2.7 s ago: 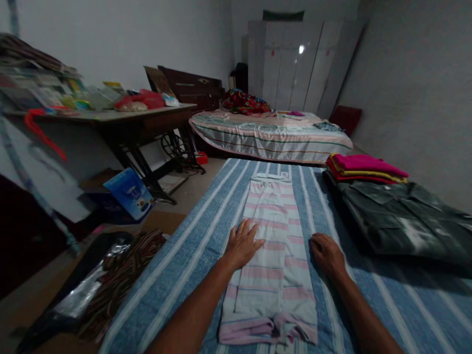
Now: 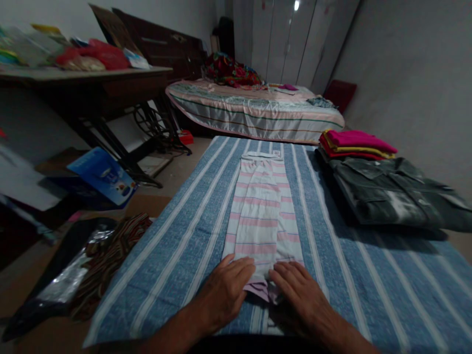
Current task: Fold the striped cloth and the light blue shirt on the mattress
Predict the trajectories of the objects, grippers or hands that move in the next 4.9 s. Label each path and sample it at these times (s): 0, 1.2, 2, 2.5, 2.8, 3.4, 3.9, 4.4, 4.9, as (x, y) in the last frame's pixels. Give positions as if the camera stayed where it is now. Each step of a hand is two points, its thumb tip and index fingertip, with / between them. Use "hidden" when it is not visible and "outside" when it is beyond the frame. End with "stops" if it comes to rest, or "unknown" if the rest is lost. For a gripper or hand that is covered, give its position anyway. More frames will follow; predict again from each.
light blue garment with pink stripes: (263, 220) (257, 212) (256, 181) (255, 177) (256, 179) (257, 178) (256, 176) (259, 169) (259, 169)
right hand: (278, 305)/(270, 276) (293, 263)/(273, 272) (267, 162)/(264, 163) (267, 157)/(264, 158) (266, 159)/(265, 159) (267, 158)/(267, 159) (265, 155)/(266, 156) (270, 163)/(268, 165) (273, 164)/(270, 164)

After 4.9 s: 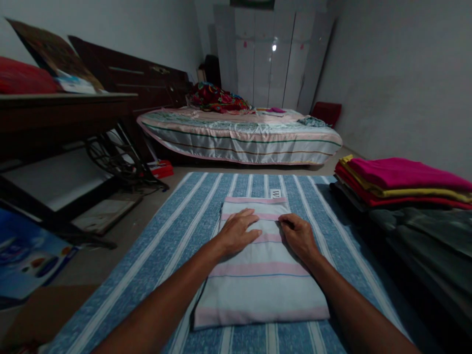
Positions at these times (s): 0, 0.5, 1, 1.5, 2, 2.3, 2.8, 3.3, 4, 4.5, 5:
light blue garment with pink stripes: (259, 260) (259, 260) (259, 260) (259, 260) (259, 260) (259, 260) (259, 251) outside outside stops
left hand: (260, 233)/(261, 221) (271, 219)/(272, 220) (204, 199)/(202, 203) (210, 228)/(212, 222) (271, 258)/(266, 244) (225, 343)/(249, 295) (215, 304)/(234, 288) outside outside outside outside
right hand: (282, 222)/(277, 222) (284, 223)/(277, 222) (284, 223)/(277, 224) (285, 223)/(279, 223) (287, 222)/(280, 221) (285, 272)/(273, 254) (301, 286)/(286, 274) outside outside outside outside

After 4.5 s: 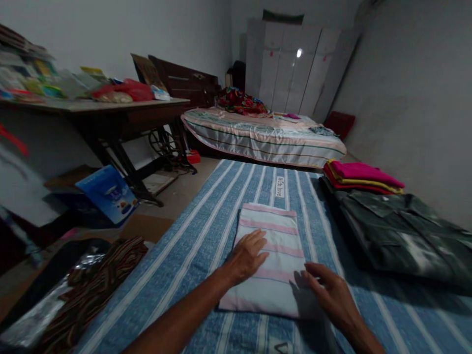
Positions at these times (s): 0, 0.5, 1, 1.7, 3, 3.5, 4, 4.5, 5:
left hand: (265, 255)/(268, 243) (235, 237)/(237, 237) (239, 237)/(236, 241) (240, 239)/(237, 240) (237, 241)/(236, 239) stops
right hand: (305, 274)/(301, 269) (304, 251)/(303, 256) (303, 247)/(303, 252) (302, 243)/(299, 244) unknown

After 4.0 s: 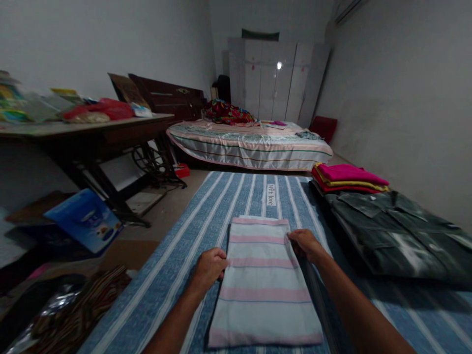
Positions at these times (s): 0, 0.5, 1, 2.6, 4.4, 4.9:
left hand: (228, 263)/(226, 261) (227, 264)/(226, 261) (228, 263)/(228, 260) (228, 285)/(224, 283) (232, 245)/(231, 247) (233, 238)/(231, 244)
right hand: (288, 233)/(292, 240) (288, 235)/(290, 239) (288, 231)/(291, 238) (305, 277)/(310, 287) (290, 240)/(292, 249) (290, 233)/(291, 243)

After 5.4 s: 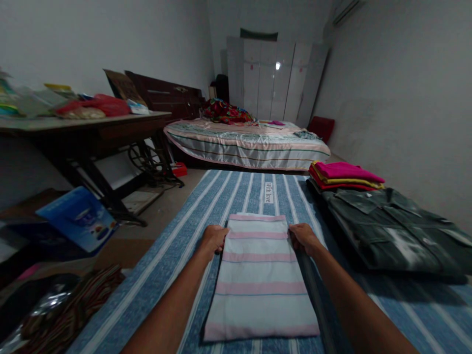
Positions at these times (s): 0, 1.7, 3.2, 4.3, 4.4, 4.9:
left hand: (230, 231)/(228, 237) (229, 228)/(229, 231) (254, 243)/(249, 230) (248, 276)/(246, 254) (246, 278)/(244, 255) (243, 290)/(241, 264)
right hand: (285, 226)/(287, 234) (286, 224)/(287, 231) (272, 240)/(273, 228) (282, 272)/(285, 252) (284, 273)/(288, 253) (294, 292)/(292, 272)

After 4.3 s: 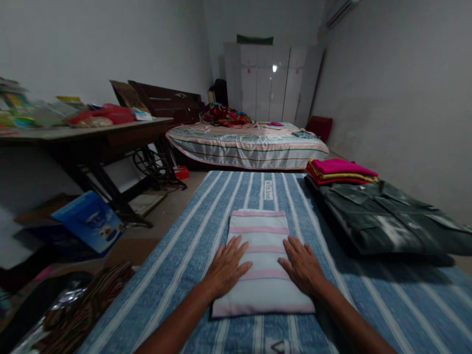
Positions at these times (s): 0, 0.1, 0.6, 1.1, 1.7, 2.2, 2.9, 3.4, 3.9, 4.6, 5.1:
light blue garment with pink stripes: (260, 260) (260, 260) (260, 260) (260, 260) (260, 260) (264, 254) (262, 245) (263, 244) (264, 249) (265, 257) (265, 273)
left hand: (250, 266)/(248, 246) (248, 267)/(246, 248) (245, 277)/(243, 255) (228, 322)/(239, 296) (215, 319)/(234, 302) (236, 302)/(244, 298) (243, 270)/(246, 263) (244, 263)/(244, 264) (240, 282)/(239, 283) (232, 307)/(249, 295) (237, 341)/(243, 326)
right hand: (281, 261)/(285, 244) (284, 263)/(287, 245) (292, 279)/(291, 262) (294, 314)/(272, 293) (304, 307)/(287, 288) (287, 295)/(271, 291) (283, 265)/(274, 266) (284, 266)/(274, 266) (285, 283)/(280, 283) (277, 302)/(266, 284) (280, 324)/(268, 308)

